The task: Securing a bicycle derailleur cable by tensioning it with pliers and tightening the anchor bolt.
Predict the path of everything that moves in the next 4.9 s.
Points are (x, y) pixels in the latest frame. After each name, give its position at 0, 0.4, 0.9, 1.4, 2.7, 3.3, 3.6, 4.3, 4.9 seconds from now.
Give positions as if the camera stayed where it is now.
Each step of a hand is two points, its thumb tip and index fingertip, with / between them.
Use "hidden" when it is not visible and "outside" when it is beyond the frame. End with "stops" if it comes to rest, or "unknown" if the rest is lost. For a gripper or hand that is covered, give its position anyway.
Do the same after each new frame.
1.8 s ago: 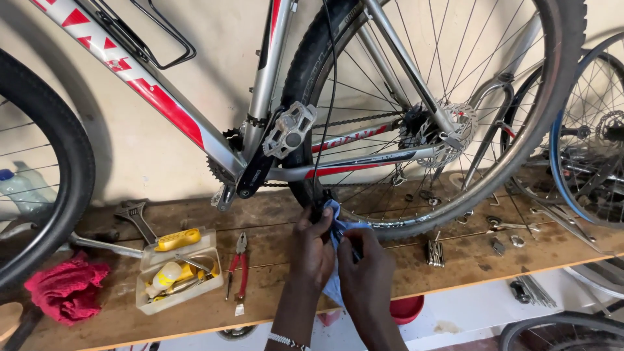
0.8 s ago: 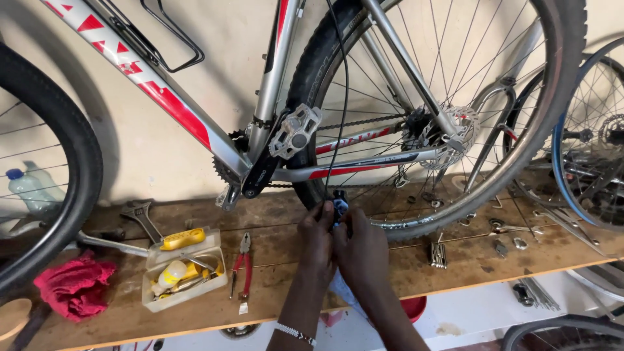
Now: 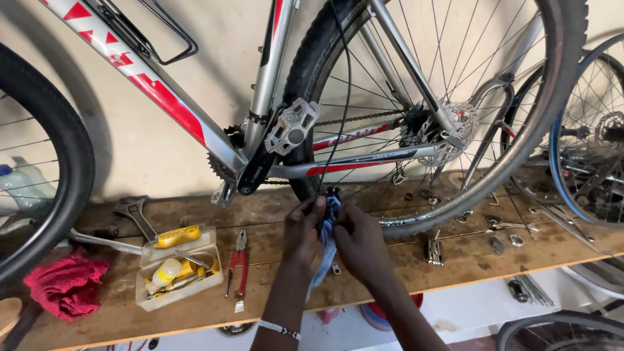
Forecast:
blue cloth: (326, 246) (334, 210) (334, 248) (333, 268) (333, 271) (335, 267) (330, 259) (331, 252) (321, 234)
black brake caliper on cable: (330, 200) (332, 193) (336, 212) (339, 208) (340, 204) (338, 198) (336, 206) (330, 198) (313, 189)
left hand: (325, 193)/(326, 189) (328, 185)/(330, 188) (328, 203)/(333, 201) (331, 206)/(332, 201) (333, 200)/(337, 200) (330, 200)/(337, 193) (340, 209)/(338, 199) (324, 202)/(329, 195) (308, 193)/(319, 194)
right hand: (335, 227)/(335, 223) (341, 223)/(340, 216) (341, 226)/(342, 227) (344, 225)/(348, 229) (345, 220)/(348, 221) (339, 223)/(340, 226) (346, 238)/(347, 236) (345, 245)/(344, 256) (346, 229)/(334, 235)

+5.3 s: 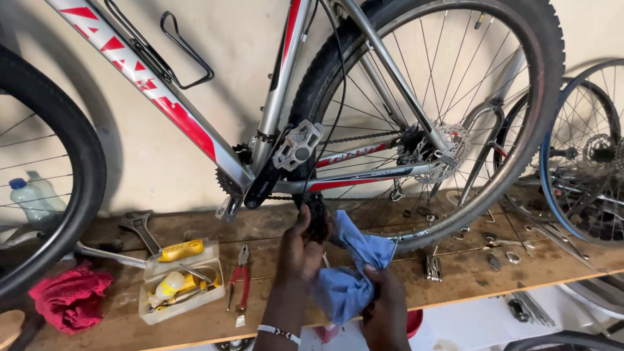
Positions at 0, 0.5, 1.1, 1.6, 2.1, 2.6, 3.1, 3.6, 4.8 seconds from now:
blue cloth: (353, 268) (353, 271) (342, 254) (334, 264) (279, 272) (287, 266) stops
black brake caliper on cable: (315, 216) (318, 219) (318, 225) (300, 231) stops
small black-handled screwdriver: (394, 250) (389, 252) (359, 240) (376, 263) (430, 291) (441, 283) (452, 276) stops
left hand: (306, 212)/(315, 206) (302, 217)/(318, 211) (304, 223)/(319, 219) (291, 253)/(311, 247) (318, 284)/(314, 273) (431, 258)/(427, 255) (493, 259)/(494, 257) (496, 256)/(495, 249) (496, 252)/(488, 242)
right hand: (366, 268)/(368, 272) (370, 253)/(356, 260) (346, 243)/(338, 264) (369, 257)/(361, 270) (427, 285)/(414, 292) (469, 270)/(465, 272) (508, 261)/(505, 254) (505, 255)/(507, 253) (511, 265)/(506, 263)

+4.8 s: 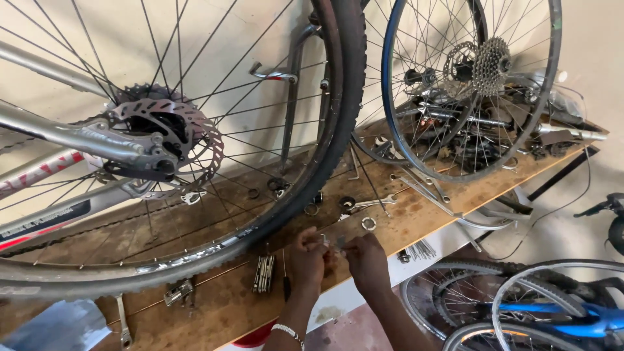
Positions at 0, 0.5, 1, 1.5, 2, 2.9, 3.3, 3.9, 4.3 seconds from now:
disc brake pads with spring clip: (333, 244) (338, 245) (340, 243) (340, 243) (334, 243) (275, 246) (160, 309) outside outside
left hand: (324, 245)/(318, 230) (325, 245)/(324, 237) (326, 247)/(328, 248) (329, 263)/(335, 256) (318, 243)/(321, 240) (264, 238)/(272, 236) (137, 295)/(152, 283) outside outside
right hand: (348, 252)/(344, 249) (350, 252)/(351, 253) (352, 251)/(349, 248) (347, 254)/(347, 254) (344, 248)/(345, 240) (286, 246)/(291, 258) (222, 298)/(218, 290) outside outside

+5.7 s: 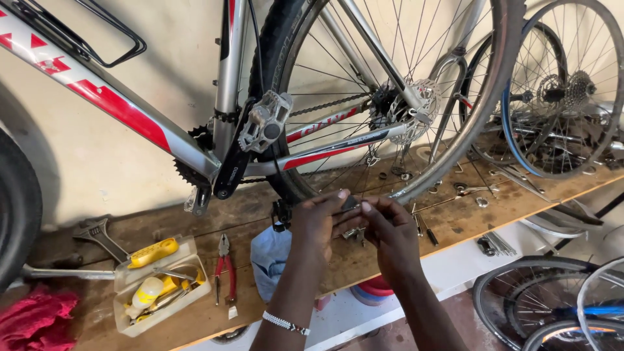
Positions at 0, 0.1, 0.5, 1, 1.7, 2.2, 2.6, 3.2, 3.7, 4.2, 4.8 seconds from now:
disc brake pads with spring clip: (350, 203) (354, 197) (360, 186) (357, 181) (361, 174) (360, 179) (363, 180) (356, 190) (366, 191) (376, 193) (381, 194)
left hand: (347, 193)/(348, 189) (352, 188)/(352, 183) (356, 181)/(358, 172) (350, 171)/(348, 165) (355, 168)/(360, 158) (354, 163)/(358, 157) (352, 177)/(353, 170) (349, 190)/(347, 177) (356, 187)/(355, 177) (369, 182)/(370, 173) (374, 189)/(375, 179)
right hand: (363, 206)/(362, 203) (364, 200)/(363, 195) (371, 190)/(372, 186) (381, 182)/(381, 178) (383, 175)/(379, 172) (377, 177)/(372, 179) (380, 179)/(372, 182) (374, 188)/(370, 190) (380, 193)/(378, 191) (390, 197)/(389, 194) (396, 200)/(392, 199)

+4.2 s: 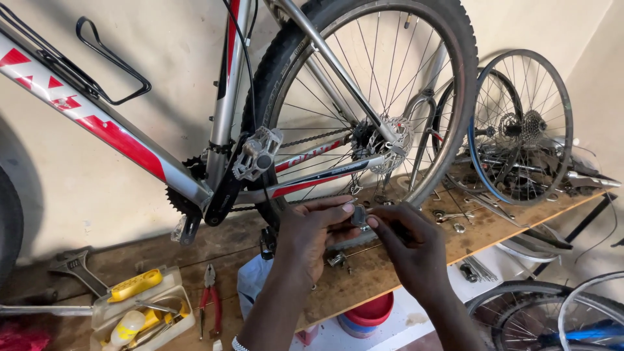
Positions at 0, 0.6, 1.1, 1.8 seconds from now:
disc brake pads with spring clip: (359, 216) (363, 218) (384, 203) (372, 207)
left hand: (352, 207)/(352, 199) (357, 213)/(358, 205) (342, 227)/(340, 237) (369, 250)/(369, 233)
right hand: (371, 220)/(370, 217) (376, 223)/(373, 222) (390, 215)/(384, 213) (382, 218)/(368, 222)

